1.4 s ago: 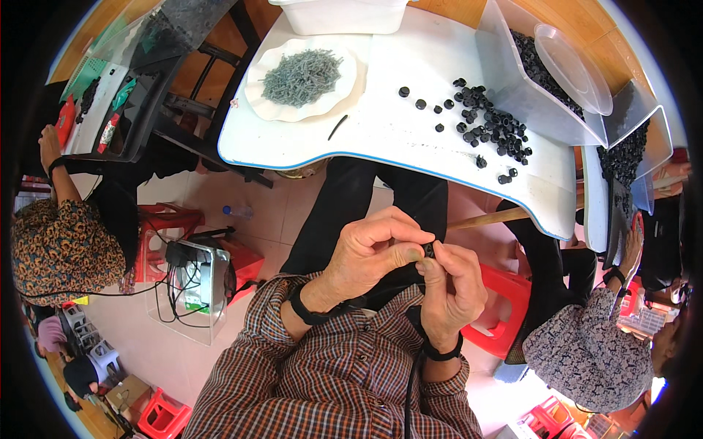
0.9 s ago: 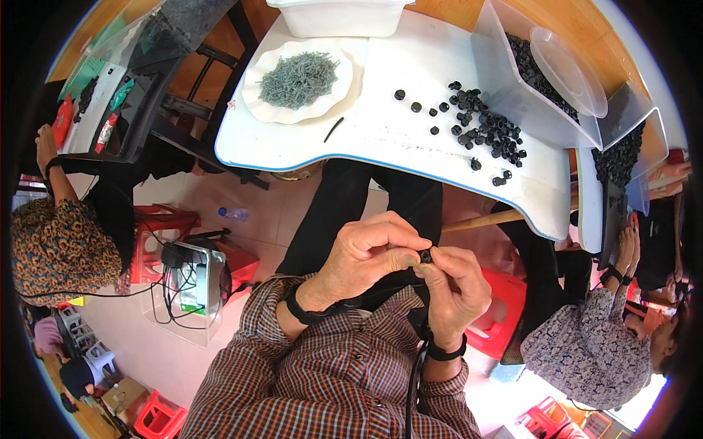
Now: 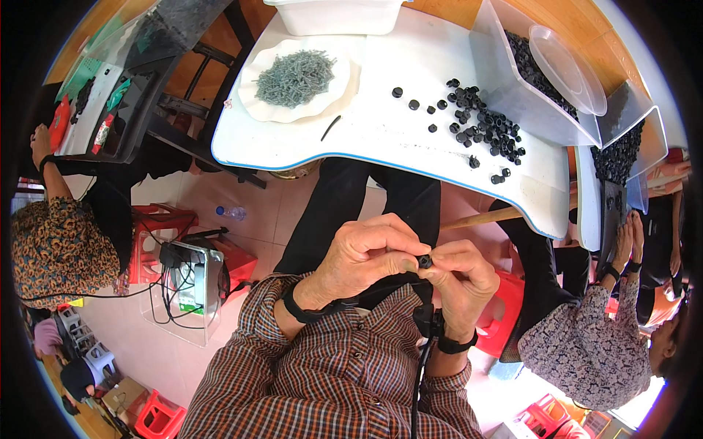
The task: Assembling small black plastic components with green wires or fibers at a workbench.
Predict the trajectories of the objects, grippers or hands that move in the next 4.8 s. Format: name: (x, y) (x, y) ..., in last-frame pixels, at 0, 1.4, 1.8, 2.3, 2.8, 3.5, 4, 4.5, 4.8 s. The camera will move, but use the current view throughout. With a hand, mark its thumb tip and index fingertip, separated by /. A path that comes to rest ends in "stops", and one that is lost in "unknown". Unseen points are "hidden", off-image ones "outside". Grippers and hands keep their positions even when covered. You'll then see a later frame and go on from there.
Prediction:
black round plastic cap: (424, 261) (421, 260) (421, 260) (420, 260) (422, 263) (422, 263) (423, 259) (423, 247) (418, 245)
right hand: (423, 267)/(436, 259) (418, 268)/(433, 260) (417, 267)/(432, 260) (420, 267)/(432, 260) (420, 270)/(434, 262) (420, 268)/(433, 260) (425, 264)/(439, 256) (422, 254)/(433, 238) (420, 254)/(430, 242)

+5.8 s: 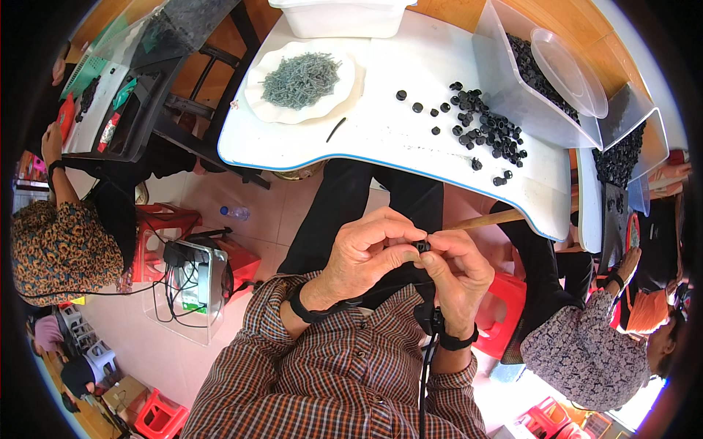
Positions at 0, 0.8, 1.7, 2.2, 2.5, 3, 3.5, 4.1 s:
black round plastic cap: (421, 246) (422, 252) (422, 251) (422, 254) (422, 256) (420, 260) stops
left hand: (415, 253)/(420, 235) (413, 256)/(420, 241) (413, 253)/(422, 238) (413, 259)/(421, 243) (414, 258)/(422, 243) (412, 259)/(421, 248) (412, 266)/(421, 252) (412, 268)/(422, 255)
right hand: (423, 256)/(431, 241) (422, 260)/(431, 248) (421, 259)/(432, 252) (421, 261)/(433, 254) (423, 263)/(434, 257) (420, 268)/(432, 260) stops

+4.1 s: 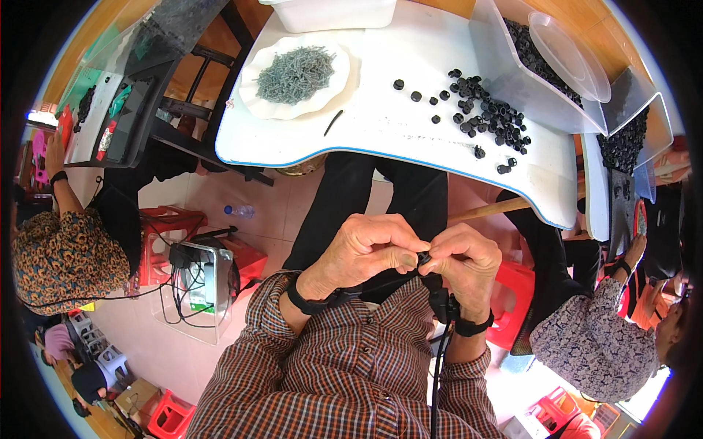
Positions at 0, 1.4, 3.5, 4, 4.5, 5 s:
black round plastic cap: (423, 258) (423, 240) (419, 236) (417, 225) (402, 212) hidden
small black plastic insert: hidden hidden (424, 236) (422, 225) (423, 211) (392, 195)
left hand: (415, 261)/(425, 248) (413, 242)/(420, 227) (413, 247)/(420, 227) (413, 234)/(421, 216) (397, 217)/(405, 200) (383, 195)/(393, 196)
right hand: (422, 263)/(433, 252) (424, 249)/(429, 235) (433, 239)/(427, 233) (430, 228)/(426, 222) (436, 214)/(432, 205) (399, 203)/(398, 197)

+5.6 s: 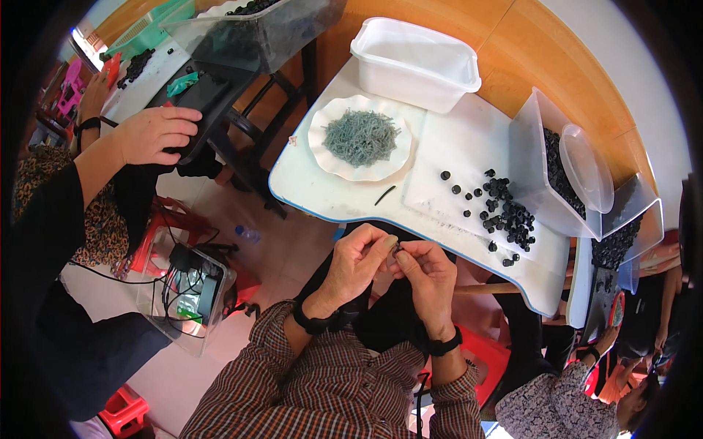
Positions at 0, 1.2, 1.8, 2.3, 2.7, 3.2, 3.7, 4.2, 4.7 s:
small black plastic insert: (395, 249) hidden (354, 190) (354, 190) (354, 190) hidden hidden hidden hidden
left hand: (391, 239)/(391, 245) (345, 193)/(338, 191) (330, 189)/(331, 182) (347, 200)/(348, 188) (389, 207)/(389, 196) (364, 171)/(364, 159) (365, 159)/(364, 146) (363, 160)/(362, 147) (361, 161)/(358, 154)
right hand: (404, 253)/(402, 244) (363, 209)/(368, 205) (377, 221)/(379, 217) (506, 422)/(498, 392) outside (464, 361)/(472, 332) (391, 261)/(387, 248) (388, 257)/(385, 247) (385, 256)/(383, 246)

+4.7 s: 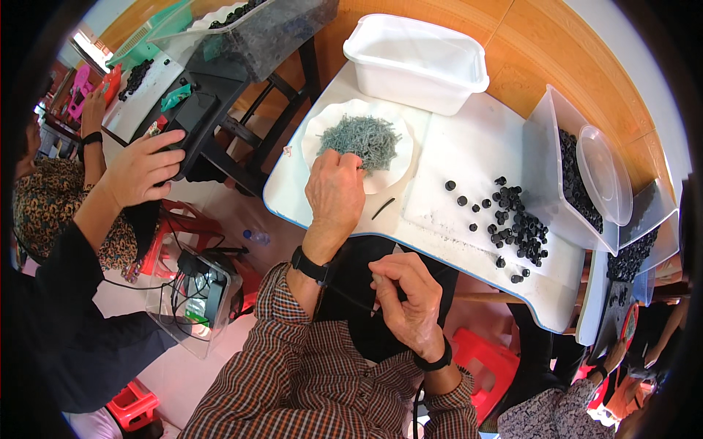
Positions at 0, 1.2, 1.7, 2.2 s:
left hand: (360, 171)/(356, 163) (367, 180)/(366, 174) (366, 183)/(370, 176) (365, 181)/(375, 166)
right hand: (380, 276)/(376, 267) (391, 212)/(389, 205) (384, 181)/(380, 184) (393, 177)/(386, 183)

